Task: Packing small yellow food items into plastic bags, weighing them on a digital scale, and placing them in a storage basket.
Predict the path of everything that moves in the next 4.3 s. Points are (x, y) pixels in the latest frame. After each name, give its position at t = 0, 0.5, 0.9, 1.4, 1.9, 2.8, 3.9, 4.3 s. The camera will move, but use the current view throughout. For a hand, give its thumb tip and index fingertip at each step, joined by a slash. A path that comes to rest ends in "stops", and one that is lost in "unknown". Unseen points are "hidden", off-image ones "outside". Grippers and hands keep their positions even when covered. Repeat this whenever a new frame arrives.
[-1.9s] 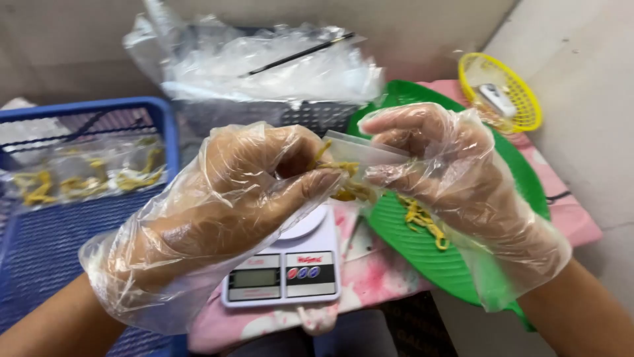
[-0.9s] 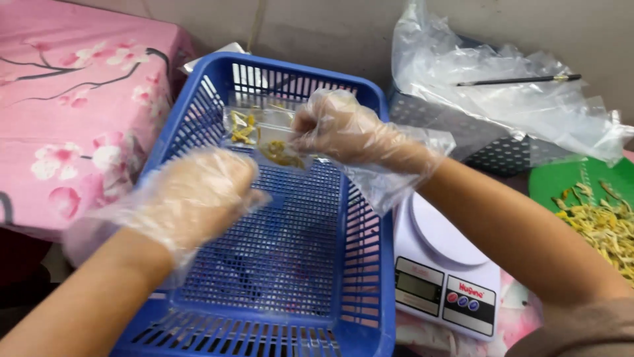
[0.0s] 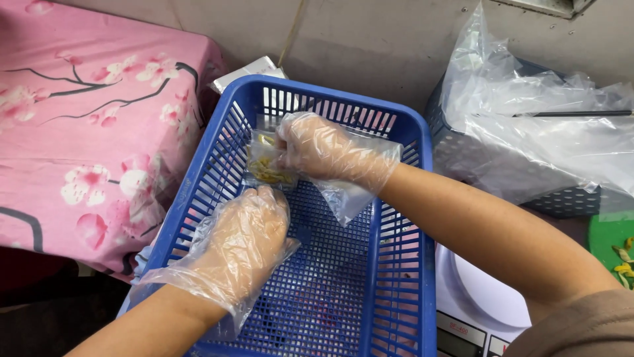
left hand: (300, 237)/(273, 196) (286, 233)/(271, 191) (332, 229)/(305, 215) (475, 221)/(437, 210) (544, 206)/(498, 178) outside/(628, 203) outside outside
right hand: (268, 164)/(285, 151) (292, 166)/(297, 151) (329, 172)/(322, 181) (508, 190)/(526, 162) (599, 189)/(587, 190) outside outside outside

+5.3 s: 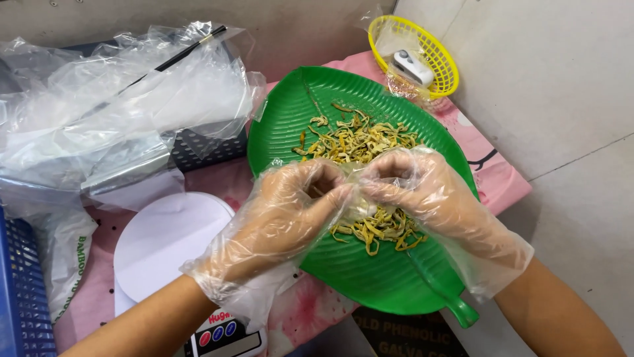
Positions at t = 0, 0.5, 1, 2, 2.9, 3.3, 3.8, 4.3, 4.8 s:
long clear plastic bag: (357, 198) (357, 196) (355, 196) (361, 196) (351, 176) (349, 190) (337, 188) (332, 191) (330, 191)
left hand: (349, 188)/(343, 204) (350, 184)/(344, 199) (347, 167)/(336, 196) (342, 175)/(329, 183) (366, 202)/(322, 124) (356, 203)/(346, 153) (339, 206)/(332, 167) (334, 207)/(324, 174) (324, 209)/(323, 171)
right hand: (364, 188)/(364, 182) (363, 220)/(374, 184) (369, 216)/(374, 215) (402, 170)/(383, 177) (394, 187)/(354, 155) (399, 188)/(346, 189) (380, 181)/(376, 164) (376, 188)/(379, 184) (366, 180)/(365, 180)

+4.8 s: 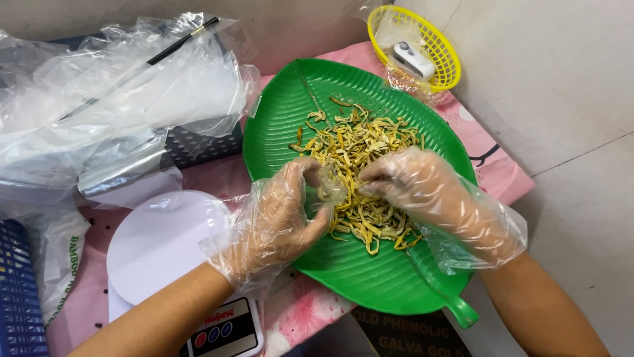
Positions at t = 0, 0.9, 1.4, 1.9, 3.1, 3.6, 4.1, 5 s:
long clear plastic bag: (328, 188) (329, 185) (327, 185) (341, 185) (346, 189) (334, 189) (328, 194) (334, 196)
small portion of yellow food strips: hidden hidden hidden (340, 187) (345, 189) (332, 188) (327, 191) (333, 203)
left hand: (322, 208)/(320, 169) (329, 198)/(323, 162) (326, 199)/(318, 160) (347, 196)/(340, 156) (355, 200)/(353, 159) (343, 197)/(337, 153) (337, 198)/(333, 153) (344, 208)/(342, 167)
right hand: (365, 177)/(363, 177) (384, 166)/(377, 160) (374, 184)/(369, 169) (397, 154)/(411, 138) (367, 191)/(356, 179) (361, 186)/(363, 181) (398, 149)/(389, 146) (337, 185)/(339, 169)

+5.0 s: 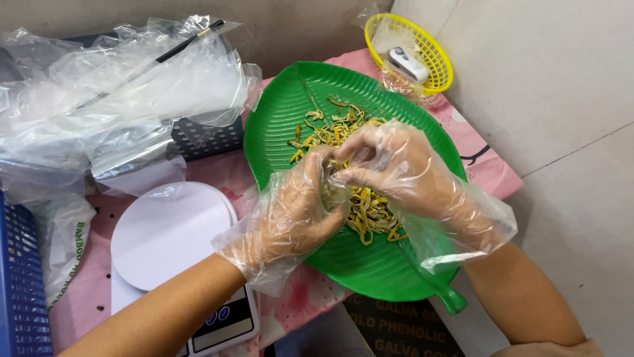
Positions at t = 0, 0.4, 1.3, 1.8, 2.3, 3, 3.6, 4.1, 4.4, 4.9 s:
long clear plastic bag: (333, 186) (326, 186) (329, 190) (331, 189) (334, 188) (326, 187) (348, 157) (351, 141) (352, 141) (358, 137)
small portion of yellow food strips: (332, 193) (324, 192) (328, 195) (330, 195) (333, 191) (333, 197) (333, 203) (318, 209) (322, 204) (330, 203)
left hand: (342, 198)/(341, 159) (334, 195)/(329, 149) (333, 201)/(333, 154) (335, 205)/(334, 151) (333, 202)/(334, 151) (337, 203)/(332, 143) (340, 160)/(336, 186) (330, 131)/(344, 161) (327, 134)/(319, 168) (342, 114)/(355, 132)
right hand: (337, 177)/(338, 161) (346, 164)/(344, 161) (383, 163)/(383, 161) (371, 173)/(368, 160) (346, 176)/(346, 187) (325, 200)/(332, 198) (383, 109)/(385, 127) (342, 171)/(320, 145) (367, 140)/(353, 143) (340, 164)/(342, 172)

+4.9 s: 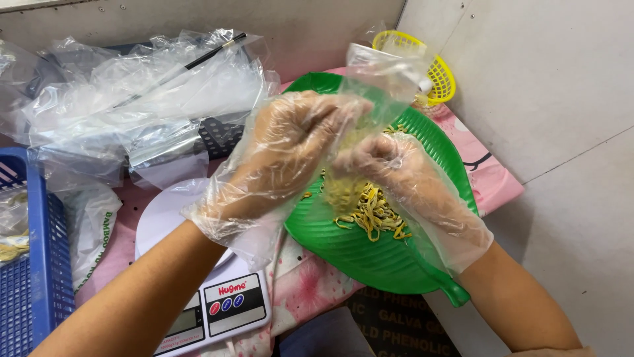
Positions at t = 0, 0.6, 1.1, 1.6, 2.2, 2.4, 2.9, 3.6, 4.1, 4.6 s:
long clear plastic bag: (367, 134) (360, 118) (355, 131) (364, 158) (371, 165) (381, 152) (358, 154) (361, 130) (376, 129) (359, 147)
small portion of yellow food strips: (341, 193) (338, 195) (376, 212) (342, 199) (343, 204) (343, 200) hidden hidden (351, 200) (347, 203)
left hand: (354, 111)/(364, 128) (348, 89)/(365, 100) (318, 76)/(309, 94) (385, 133)/(370, 140) (373, 150)/(368, 153) (379, 128)/(366, 134) (359, 120)/(351, 126) (353, 115)/(347, 123) (362, 109)/(371, 112) (360, 88)/(350, 52)
right hand: (350, 158)/(351, 168) (339, 181)/(319, 177) (381, 187)/(370, 216) (383, 154)/(381, 120) (407, 143)/(417, 143) (426, 108)/(441, 114) (384, 144)/(368, 121) (359, 132)/(361, 141) (387, 111)/(403, 132) (366, 134)/(360, 151)

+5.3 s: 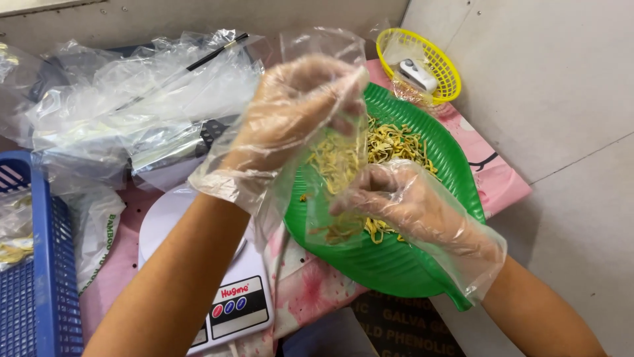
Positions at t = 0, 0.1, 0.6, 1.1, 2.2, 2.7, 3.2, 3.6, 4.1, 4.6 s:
long clear plastic bag: (335, 144) (334, 134) (335, 154) (339, 126) (334, 130) (354, 118) (376, 121) (362, 179) (359, 225) (369, 216)
small portion of yellow food strips: (338, 230) (344, 230) (362, 239) (358, 215) (371, 217) (354, 213) (355, 226) (359, 219) (355, 256) (368, 237)
left hand: (356, 84)/(361, 87) (352, 56)/(348, 70) (303, 16)/(297, 41) (361, 123)/(367, 155) (271, 26)/(280, 5) (337, 102)/(357, 104) (341, 102)/(370, 114) (317, 130)/(395, 101) (365, 158)/(384, 173) (335, 207)/(382, 168)
right hand: (347, 195)/(345, 210) (342, 210)/(358, 210) (354, 230)/(340, 226) (347, 194)/(331, 189) (375, 203)/(382, 201) (358, 193)/(340, 195) (368, 189)/(336, 198) (394, 179)/(349, 194) (387, 198)/(343, 236) (386, 176)/(357, 181)

